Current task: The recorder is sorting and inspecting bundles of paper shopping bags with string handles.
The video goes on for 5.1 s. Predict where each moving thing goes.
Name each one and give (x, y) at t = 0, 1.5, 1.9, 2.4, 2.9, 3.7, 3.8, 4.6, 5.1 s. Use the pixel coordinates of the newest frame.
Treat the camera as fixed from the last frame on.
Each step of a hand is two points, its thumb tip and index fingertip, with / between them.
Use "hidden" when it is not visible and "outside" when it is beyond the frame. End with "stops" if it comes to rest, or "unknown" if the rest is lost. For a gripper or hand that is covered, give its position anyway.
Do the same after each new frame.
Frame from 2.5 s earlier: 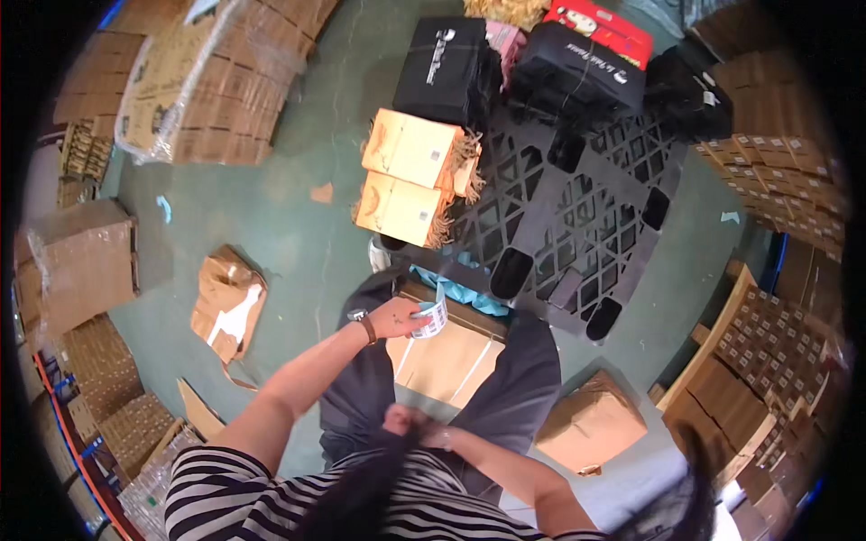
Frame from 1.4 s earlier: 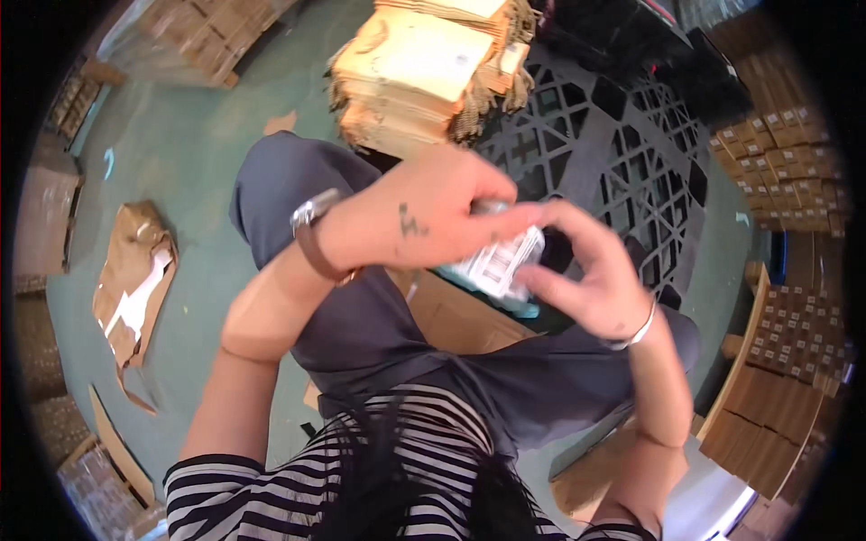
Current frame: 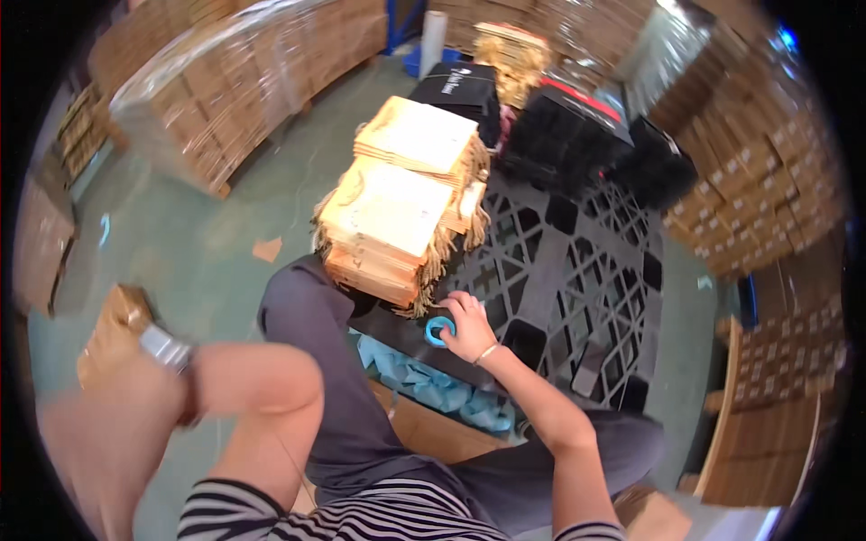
bundle of yellow paper bags: (387, 206) (390, 207) (372, 226) (448, 249) (588, 292) (571, 314) (565, 314) (635, 298) (665, 298)
rubber band: hidden (384, 200) (365, 214) (449, 240) (553, 302) (531, 246) (529, 246) hidden hidden
left hand: (478, 135)/(485, 127) (253, 165)/(268, 142) (325, 226)/(336, 225) (407, 248)/(416, 252) (546, 287)/(539, 279) (527, 246)/(533, 251) (515, 246)/(521, 251) (501, 316)/(501, 319) (457, 293)/(457, 294)
right hand: (445, 328)/(442, 307) (450, 188)/(452, 198) (434, 217)/(436, 230) (473, 289)/(490, 262) (577, 347)/(610, 318) (583, 381)/(609, 350) (585, 381)/(610, 353) (663, 318)/(643, 306) (675, 348)/(651, 328)

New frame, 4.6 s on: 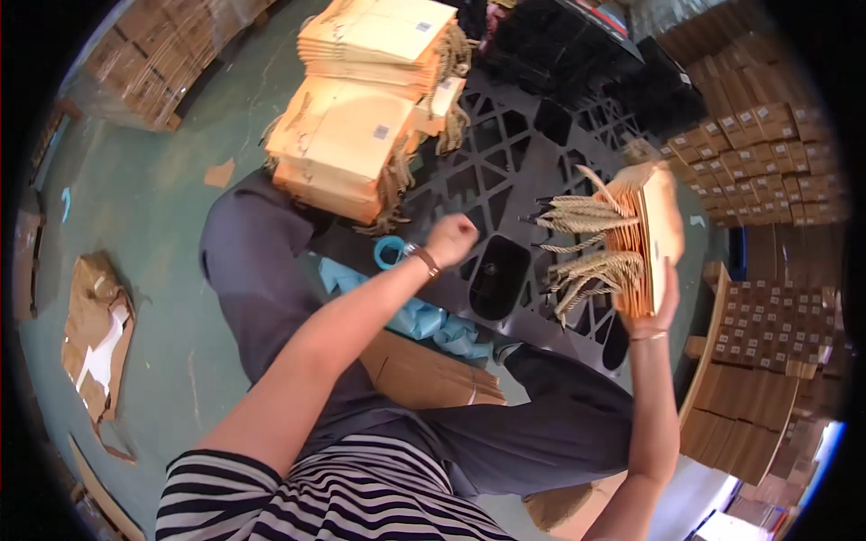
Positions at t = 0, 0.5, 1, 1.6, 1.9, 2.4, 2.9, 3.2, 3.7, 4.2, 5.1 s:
roll of barcode labels on blue backing: (391, 252) (391, 252) (391, 252) (391, 252) (391, 252) (391, 252) (390, 253) (372, 296) (379, 303) (384, 311) (379, 314)
bundle of yellow paper bags: (643, 241) (675, 252) (661, 267) (634, 257) (540, 254) (517, 258) stops
left hand: (472, 235)/(472, 237) (421, 207)/(421, 207) (421, 210)/(424, 207) (422, 203)/(434, 195) (504, 126)/(531, 115) (452, 248)/(485, 239) (310, 388)/(306, 360) (287, 336)/(270, 284) (368, 327)/(369, 324) (441, 350)/(446, 345) (447, 359)/(450, 351)
right hand: (665, 264)/(642, 245) (676, 303)/(651, 274) (675, 316)/(658, 280) (663, 309)/(639, 279) (565, 274)/(551, 271) (548, 256)/(562, 252) (395, 285)/(398, 273) (392, 302)/(395, 300) (387, 313)/(391, 309) (411, 306)/(419, 306) (398, 325)/(397, 321)

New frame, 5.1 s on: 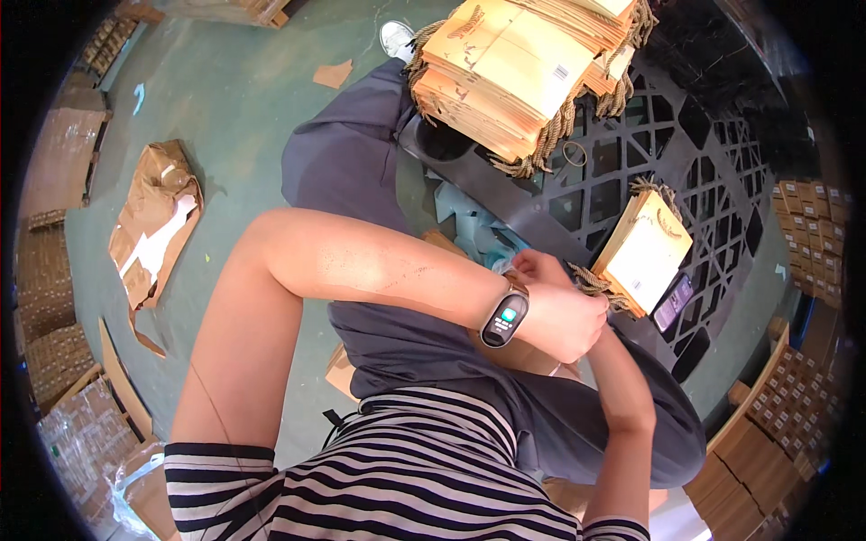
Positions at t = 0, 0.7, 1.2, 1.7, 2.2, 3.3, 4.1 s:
roll of barcode labels on blue backing: (503, 261) (623, 302) (612, 279) (533, 260) (533, 260) (536, 281) (594, 277)
left hand: (575, 333)/(580, 325) (581, 335)/(590, 326) (585, 336)/(600, 329) (559, 352)/(572, 347) (555, 364)/(569, 353) (510, 285)/(518, 273) (575, 287)/(592, 244)
right hand: (515, 277)/(515, 273) (632, 319)/(636, 297) (617, 329)/(623, 303) (506, 370)/(538, 318) (510, 366)/(558, 309) (508, 381)/(510, 360) (553, 331)/(570, 307)

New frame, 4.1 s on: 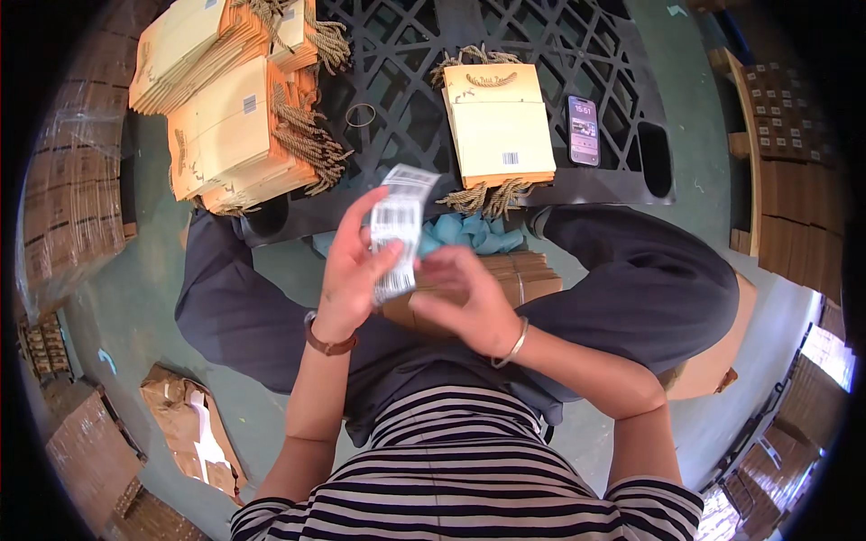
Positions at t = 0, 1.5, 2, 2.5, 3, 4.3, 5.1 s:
roll of barcode labels on blue backing: (398, 230) (439, 259) (393, 254) (408, 253) (390, 256) (384, 256) (430, 201)
yellow paper bag with rope handles: (499, 119) (499, 119) (499, 119) (499, 119) (499, 119) (487, 95) (378, 157)
left hand: (399, 249)/(388, 195) (460, 276)/(463, 236) (437, 260)/(436, 218) (431, 261)/(436, 261) (415, 256)/(417, 255) (405, 263)/(405, 226) (392, 217)/(415, 220)
right hand: (421, 301)/(429, 260) (476, 261)/(476, 226) (459, 263)/(453, 242) (496, 199)/(496, 194) (531, 152)/(539, 154) (510, 118)/(529, 108) (519, 145)/(519, 152)

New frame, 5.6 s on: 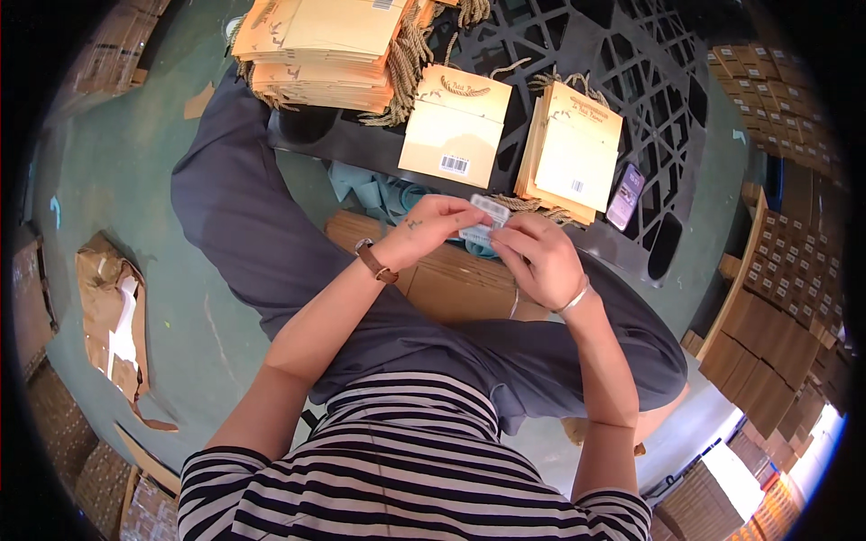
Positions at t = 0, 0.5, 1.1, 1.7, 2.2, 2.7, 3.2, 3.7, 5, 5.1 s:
roll of barcode labels on blue backing: (483, 222) (463, 204) (456, 202) (444, 187) (450, 197) (460, 199) (465, 209) (456, 213) (464, 208) (455, 202)
yellow paper bag with rope handles: (579, 147) (579, 147) (579, 147) (571, 144) (574, 137) (598, 126) (447, 125) (451, 123) hidden hidden
yellow paper bag with rope handles: hidden hidden hidden hidden hidden (563, 136) (563, 136) (563, 136) (460, 120) (452, 124)
left hand: (475, 210)/(488, 202) (455, 211)/(454, 180) (447, 204)/(449, 166) (435, 193)/(441, 159) (441, 202)/(450, 172) (448, 208)/(463, 182) (454, 207)/(462, 203) (450, 200)/(453, 205) (454, 205)/(467, 199) (446, 195)/(456, 194)
right hand: (513, 236)/(510, 228) (585, 190)/(591, 203) (581, 186)/(608, 190) (573, 178)/(615, 179) (569, 167)/(595, 123) (616, 144)/(604, 131) (450, 124)/(445, 100) (597, 181)/(598, 184) (501, 164)/(511, 149) (495, 150)/(507, 138)

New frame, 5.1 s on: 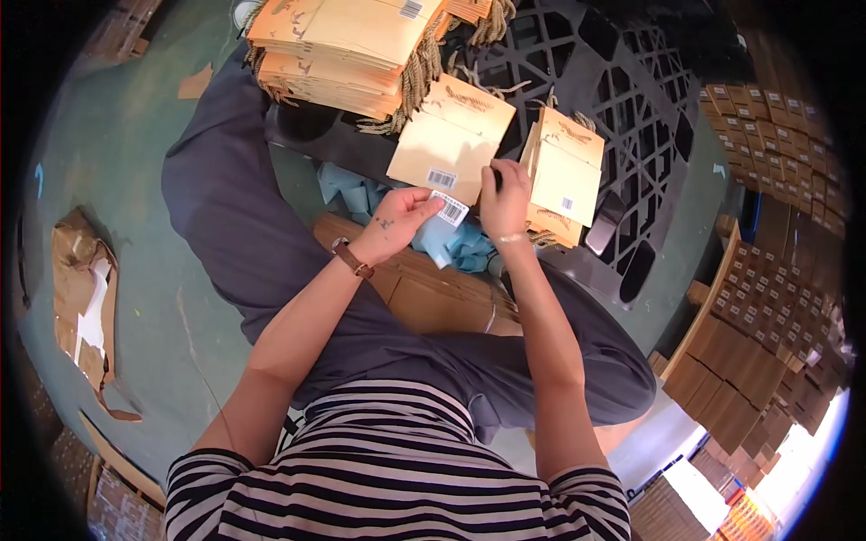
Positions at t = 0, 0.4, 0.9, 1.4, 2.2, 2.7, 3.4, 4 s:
roll of barcode labels on blue backing: (445, 216) (446, 220) (445, 219) (453, 218) (435, 213) (439, 211) (445, 223) (421, 237)
yellow paper bag with rope handles: (567, 166) (567, 166) (567, 166) (570, 144) (449, 140) (449, 140) hidden hidden
yellow paper bag with rope handles: hidden hidden hidden hidden (565, 163) (564, 162) (442, 146) (442, 146)
left hand: (438, 208)/(447, 208) (437, 192)/(446, 216) (441, 209)/(445, 213) (445, 214)/(457, 201) (427, 184)/(435, 205) (436, 206)/(444, 198) (434, 226)/(449, 215) (408, 243)/(415, 238)
right hand: (488, 168)/(501, 158) (575, 205)/(576, 204) (567, 206)/(582, 209) (595, 193)/(602, 185) (577, 199)/(580, 200) (579, 204)/(592, 208) (521, 165)/(542, 163) (565, 197)/(563, 201)

